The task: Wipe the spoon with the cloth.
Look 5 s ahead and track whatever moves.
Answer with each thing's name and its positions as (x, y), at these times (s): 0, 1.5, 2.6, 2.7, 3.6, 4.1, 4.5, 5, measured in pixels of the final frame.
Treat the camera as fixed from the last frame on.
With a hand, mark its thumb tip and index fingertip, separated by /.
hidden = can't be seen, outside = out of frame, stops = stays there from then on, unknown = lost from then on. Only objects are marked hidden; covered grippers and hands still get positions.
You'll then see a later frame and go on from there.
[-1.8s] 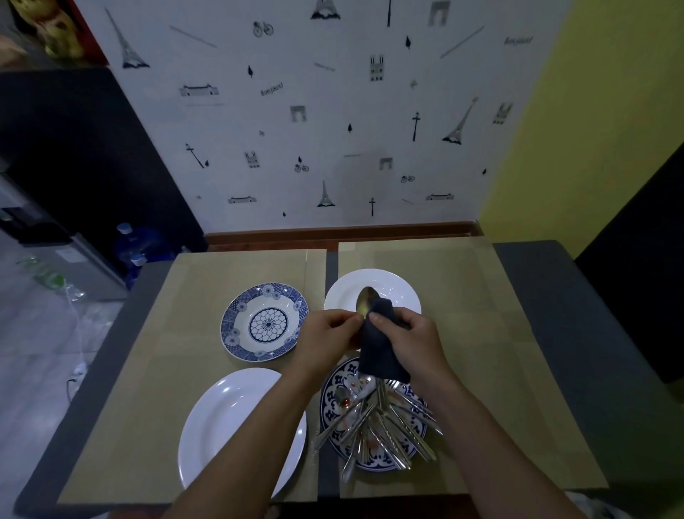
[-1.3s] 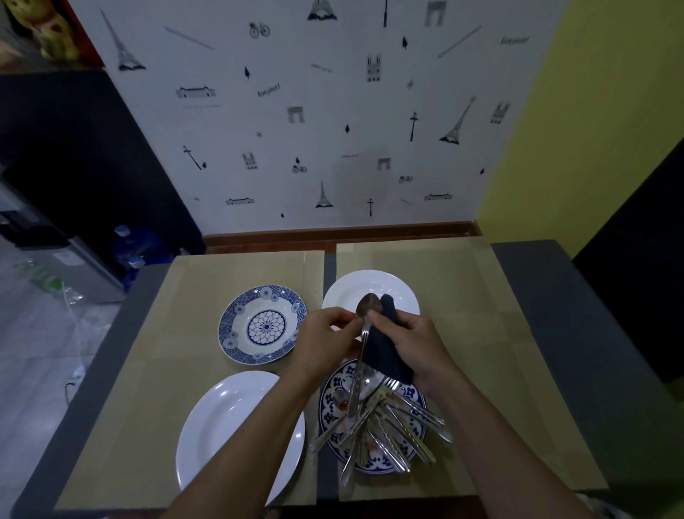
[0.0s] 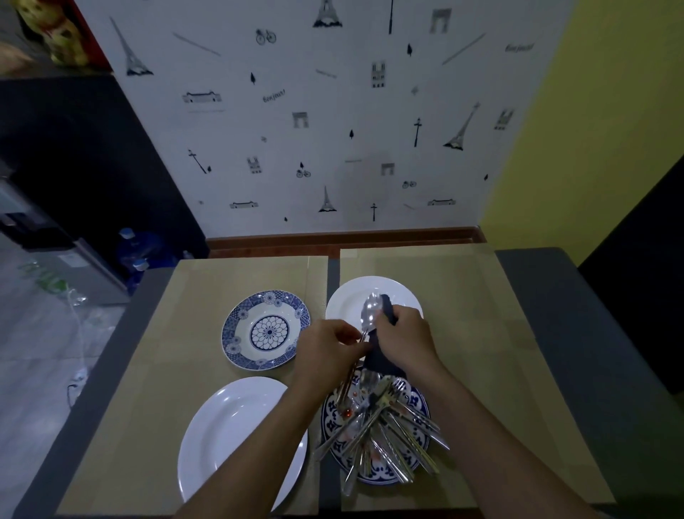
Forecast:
dark blue cloth: (383, 342) (386, 331) (367, 375) (374, 351) (376, 347) (364, 346) (363, 343) (358, 342)
metal spoon: (361, 345) (368, 343) (345, 331) (352, 345) (354, 360) (338, 356) (308, 347) (247, 351)
left hand: (371, 342)/(361, 335) (368, 342)/(374, 336) (339, 292)/(341, 299) (350, 304)/(351, 315) (355, 339)/(367, 339) (342, 337)/(354, 331) (319, 328)/(322, 324) (255, 345)/(257, 356)
right hand: (379, 307)/(378, 329) (366, 306)/(370, 310) (341, 345)/(342, 355) (353, 318)/(352, 328) (356, 318)/(361, 319) (351, 313)/(350, 323) (349, 310)/(358, 314) (347, 314)/(350, 316)

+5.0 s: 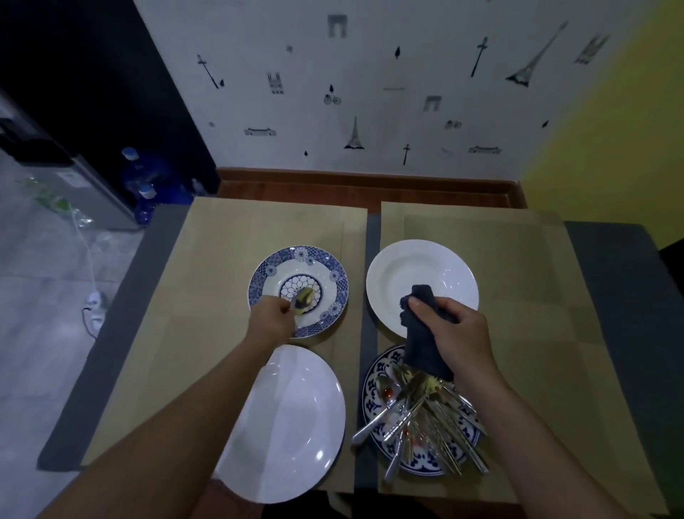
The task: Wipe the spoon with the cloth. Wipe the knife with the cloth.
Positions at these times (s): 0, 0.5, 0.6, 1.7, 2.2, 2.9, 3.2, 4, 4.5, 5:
dark blue cloth: (423, 334) (428, 329) (434, 330) (505, 373) (495, 370) (456, 385) (471, 341) (487, 325) (489, 319) (463, 355)
table knife: (385, 410) (385, 410) (385, 410) (399, 396) (390, 395) (443, 342) (452, 351) (452, 347) (454, 348) (450, 330)
left hand: (287, 311)/(291, 325) (279, 311)/(280, 313) (278, 315)/(280, 314) (396, 406)/(396, 411) (388, 404)/(384, 408) (434, 354)/(438, 354) (453, 368)/(448, 364) (458, 354)/(455, 351) (464, 361)/(457, 357) (448, 299)/(446, 300)
right hand: (411, 299)/(414, 302) (419, 295)/(418, 298) (425, 297)/(424, 300) (503, 335)/(494, 335) (490, 332)/(483, 330) (440, 348)/(434, 348) (463, 304)/(465, 310) (485, 286)/(485, 293) (484, 281)/(491, 280) (443, 322)/(436, 318)

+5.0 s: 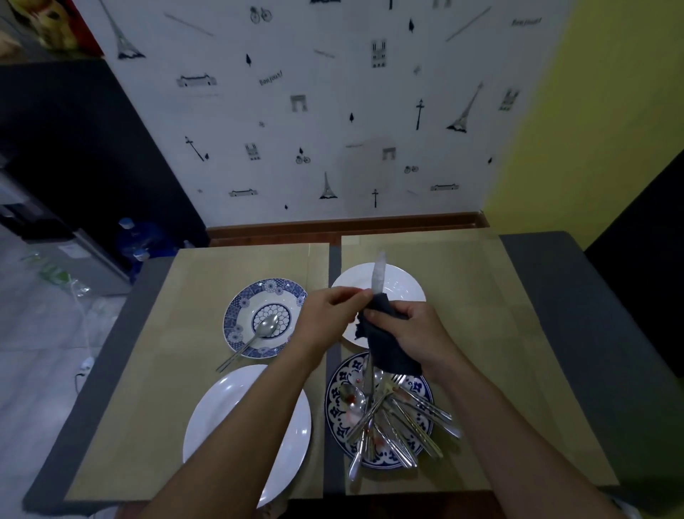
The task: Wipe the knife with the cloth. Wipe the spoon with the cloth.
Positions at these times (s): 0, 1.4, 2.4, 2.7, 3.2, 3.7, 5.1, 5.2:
dark blue cloth: (387, 338) (386, 338) (410, 301) (401, 315) (385, 324) (368, 333) (370, 322) (377, 322)
table knife: (375, 319) (383, 301) (378, 328) (381, 328) (374, 309) (354, 312) (254, 336) (255, 335)
left hand: (367, 292)/(370, 295) (366, 306)/(369, 304) (372, 346)/(376, 340) (375, 342)/(380, 337) (371, 333)/(374, 331) (348, 335)/(351, 336) (259, 354)/(257, 349) (275, 353)/(270, 346)
right hand: (366, 311)/(364, 311) (372, 303)/(368, 307) (404, 271)/(411, 272) (398, 285)/(393, 292) (366, 296)/(373, 295) (349, 304)/(353, 307) (357, 291)/(358, 298) (366, 291)/(366, 298)

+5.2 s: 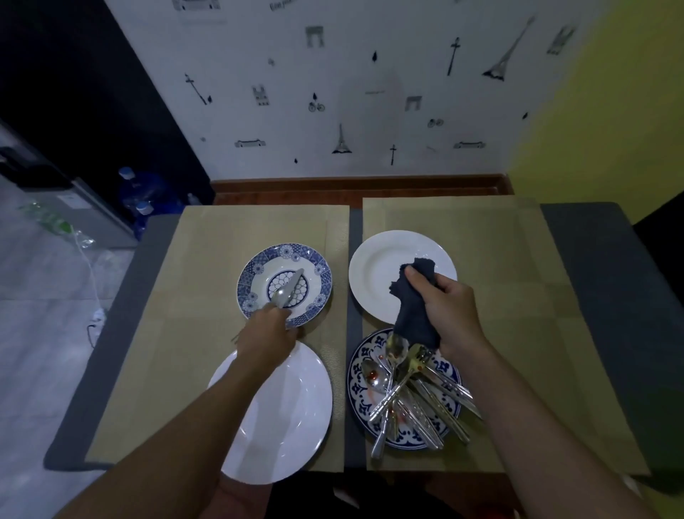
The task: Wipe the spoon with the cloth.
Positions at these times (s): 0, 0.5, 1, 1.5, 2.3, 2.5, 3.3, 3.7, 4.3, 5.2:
dark blue cloth: (415, 304) (470, 333) (480, 341) (462, 342) (454, 307) (451, 316) (449, 298) (438, 316) (434, 367) (436, 327)
metal spoon: (395, 375) (395, 375) (396, 379) (388, 352) (428, 335) (427, 335) (432, 326) (427, 315) (396, 304) (422, 311)
left hand: (295, 327)/(290, 318) (388, 374)/(378, 382) (394, 381)/(392, 390) (385, 352)/(387, 357) (429, 329)/(434, 331) (431, 328)/(437, 331) (432, 326)/(433, 333) (417, 311)/(422, 318) (362, 240)/(366, 245) (383, 263)/(396, 264)
right hand: (404, 269)/(402, 276) (464, 295)/(458, 300) (474, 304)/(467, 311) (451, 306)/(446, 312) (442, 270)/(453, 278) (435, 279)/(443, 285) (433, 273)/(445, 270) (417, 289)/(417, 288) (402, 358)/(402, 348) (413, 297)/(414, 304)

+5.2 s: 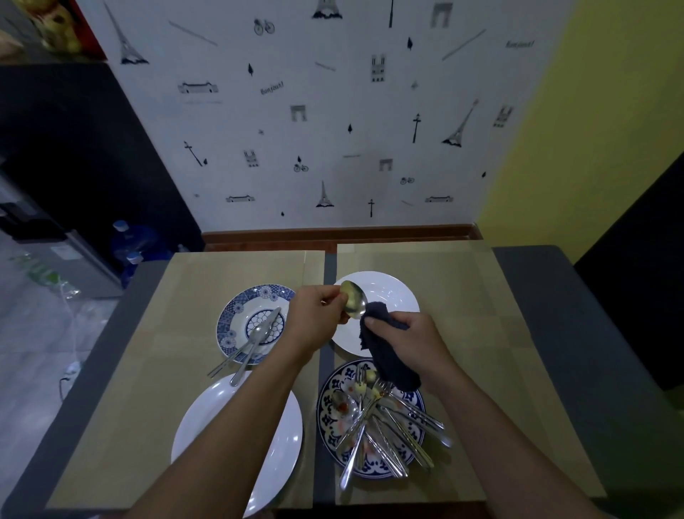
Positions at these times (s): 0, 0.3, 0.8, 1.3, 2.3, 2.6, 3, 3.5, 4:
dark blue cloth: (387, 347) (395, 361) (388, 362) (383, 334) (377, 347) (381, 334) (373, 330) (378, 329) (383, 327)
metal spoon: (373, 333) (364, 330) (358, 326) (371, 340) (347, 350) (372, 336) (345, 337) (351, 338) (363, 323)
left hand: (341, 293)/(352, 294) (333, 289)/(346, 298) (332, 283)/(345, 291) (348, 298)/(361, 310) (347, 301)/(357, 300) (358, 309)/(365, 299) (352, 305)/(356, 311) (359, 319)/(363, 308) (367, 321)/(362, 312)
right hand: (365, 321)/(368, 328) (366, 337)/(370, 338) (361, 335)/(365, 333) (355, 308)/(361, 309) (343, 330)/(358, 320) (367, 299)/(370, 301) (369, 290)/(362, 305) (359, 299)/(369, 299) (376, 287)/(378, 303)

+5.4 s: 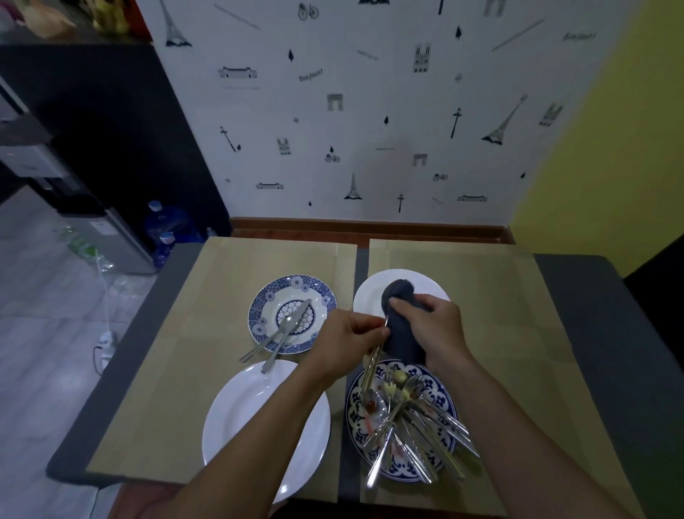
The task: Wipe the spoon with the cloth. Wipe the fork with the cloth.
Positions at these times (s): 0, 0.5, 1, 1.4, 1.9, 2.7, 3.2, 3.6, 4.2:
dark blue cloth: (402, 322) (383, 329) (380, 324) (384, 324) (416, 334) (450, 361) (421, 361) (431, 334) (426, 339)
metal spoon: (381, 338) (307, 321) (257, 329) (264, 331) (275, 335) stops
metal fork: (392, 414) (392, 414) (392, 414) (392, 414) (392, 414) (382, 407) (407, 340) (408, 337) (409, 335)
left hand: (382, 329)/(391, 332) (315, 318)/(321, 323) (263, 330)/(265, 341) (265, 332)/(264, 343) (330, 350)/(330, 356) (386, 412)/(382, 421) (407, 345)/(415, 351) (412, 339)/(423, 347) (409, 346)/(409, 363)
right hand: (387, 298)/(396, 300) (369, 307)/(374, 306) (367, 304)/(372, 301) (372, 303)/(376, 300) (402, 310)/(412, 304) (437, 334)/(441, 332) (402, 331)/(404, 335) (406, 306)/(414, 306) (400, 313)/(405, 319)

